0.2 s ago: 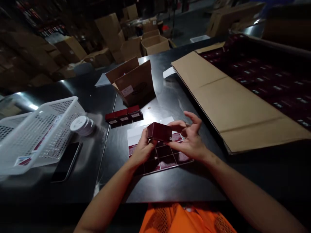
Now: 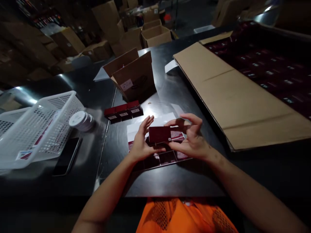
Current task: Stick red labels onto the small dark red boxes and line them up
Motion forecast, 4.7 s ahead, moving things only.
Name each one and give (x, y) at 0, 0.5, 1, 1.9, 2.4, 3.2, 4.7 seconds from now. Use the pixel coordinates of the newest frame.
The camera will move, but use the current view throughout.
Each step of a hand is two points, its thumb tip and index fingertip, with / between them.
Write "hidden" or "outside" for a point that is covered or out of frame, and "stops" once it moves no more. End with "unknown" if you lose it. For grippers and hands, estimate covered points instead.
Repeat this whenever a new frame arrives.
small dark red box: (160, 135) (163, 138) (162, 139) (172, 155) (168, 147) (163, 139) (159, 139)
red label: (177, 110) (180, 111) (172, 135) (169, 134) (161, 124) (177, 119) (163, 137)
left hand: (165, 149)/(152, 118) (158, 142)/(160, 132) (158, 142)/(160, 133) (168, 162)/(168, 134) (164, 152)/(161, 127) (159, 143)/(158, 123) (157, 140)/(157, 131)
right hand: (169, 142)/(178, 120) (174, 132)/(181, 116) (173, 133)/(174, 118) (173, 130)/(187, 109) (183, 120)/(185, 120) (187, 119)/(186, 119) (168, 135)/(172, 132)

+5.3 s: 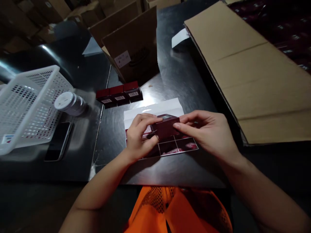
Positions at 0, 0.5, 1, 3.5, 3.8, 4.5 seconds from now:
small dark red box: (163, 127) (162, 120) (162, 87) hidden (148, 89) (148, 89)
left hand: (160, 131)/(162, 121) (162, 130)/(152, 113) (166, 136)/(160, 118) unknown
right hand: (174, 124)/(179, 124) (169, 142)/(172, 108) (161, 93)/(158, 80) unknown

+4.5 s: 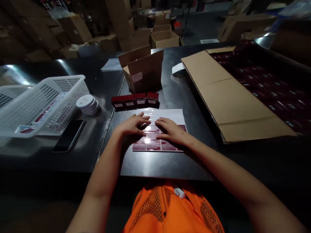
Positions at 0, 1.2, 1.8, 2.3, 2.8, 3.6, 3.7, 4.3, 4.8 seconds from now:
small dark red box: hidden hidden hidden hidden hidden (188, 66) (177, 80) (167, 108) (168, 125)
small dark red box: hidden hidden hidden hidden hidden (191, 59) (177, 76) (175, 91) (175, 91)
sheet of red labels: (159, 131) (184, 126) stops
red label: hidden (160, 127) (160, 127) (211, 75) outside (221, 25) (198, 50) (196, 69) (193, 91)
left hand: (146, 135)/(152, 123) (162, 134)/(160, 121) (161, 135)/(160, 121) (160, 133)/(159, 119) (165, 134)/(166, 119) (168, 133)/(166, 118) (168, 132)/(165, 118) (159, 121)/(148, 103) (164, 133)/(162, 121)
right hand: (157, 136)/(154, 123) (164, 130)/(164, 122) (163, 128)/(163, 127) (277, 97)/outside (247, 58)/(277, 15) (186, 71)/(203, 42) (176, 85)/(189, 58) (162, 116)/(183, 88) (169, 136)/(192, 97)

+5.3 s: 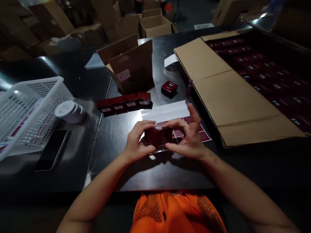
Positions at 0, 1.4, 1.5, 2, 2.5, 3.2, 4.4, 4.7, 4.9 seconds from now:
small dark red box: (158, 137) (160, 139) (160, 139) (160, 138) (148, 125) (145, 119) (154, 126) (160, 135) (163, 137)
red label: (189, 91) (162, 138) (162, 138) (162, 138) (148, 124) hidden hidden hidden hidden
red label: hidden (163, 125) (163, 125) (163, 125) (163, 125) (161, 130) (189, 90) (173, 104) (164, 112)
left hand: (155, 141)/(157, 126) (159, 140)/(160, 131) (159, 140)/(160, 131) (159, 140)/(160, 132) (153, 134)/(146, 122) (147, 120)/(138, 118) (155, 133)/(144, 122) (161, 144)/(154, 121) (159, 144)/(162, 129)
right hand: (164, 141)/(187, 104) (165, 130)/(167, 129) stops

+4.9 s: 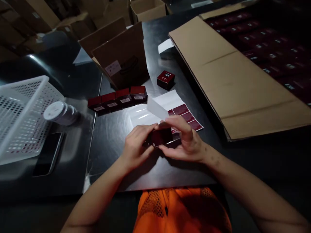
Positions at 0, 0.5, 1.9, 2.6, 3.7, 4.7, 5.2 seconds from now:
small dark red box: (159, 136) (158, 135) (157, 136) (164, 99) (151, 90) stops
small dark red box: (166, 80) (166, 80) (166, 80) (166, 80) (166, 80) (165, 78) (160, 126)
sheet of red labels: (165, 116) (165, 116) (165, 116) (161, 126) (157, 143) stops
red label: (157, 108) (159, 134) (158, 137) hidden hidden hidden hidden
red label: hidden hidden hidden (165, 117) (165, 117) (181, 42) (163, 80)
left hand: (157, 142)/(158, 126) (156, 139)/(153, 127) (154, 141)/(155, 130) (158, 133)/(148, 114) (158, 148)/(151, 132) (160, 153)/(160, 127) (155, 138)/(141, 118)
right hand: (164, 143)/(168, 119) (167, 129)/(169, 127) (163, 132)/(165, 127) (166, 106)/(165, 91) (172, 140)/(167, 126) (163, 87)/(174, 51) (161, 141)/(170, 84)

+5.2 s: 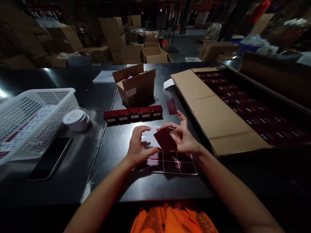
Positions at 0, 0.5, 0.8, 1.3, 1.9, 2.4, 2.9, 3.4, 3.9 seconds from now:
small dark red box: (165, 139) (169, 156) (163, 145) (162, 145) (162, 144) (163, 144) (151, 133) (158, 137) (156, 136)
red label: (172, 107) (166, 118) (183, 117) (166, 144) (164, 145) (164, 145) (147, 130) (155, 133) (153, 132)
left hand: (161, 148)/(152, 130) (167, 163)/(166, 141) (162, 151)/(158, 137) (158, 148)/(157, 138) (158, 147)/(158, 139) (159, 148)/(159, 139) (149, 136)/(147, 130) (156, 137)/(153, 134) (153, 137)/(152, 133)
right hand: (169, 147)/(175, 109) (173, 160)/(169, 122) (181, 133)/(188, 121) (173, 140)/(173, 138) (170, 141)/(170, 139) (169, 142)/(170, 141) (185, 145)/(185, 132) (178, 151)/(177, 145) (177, 145)/(175, 141)

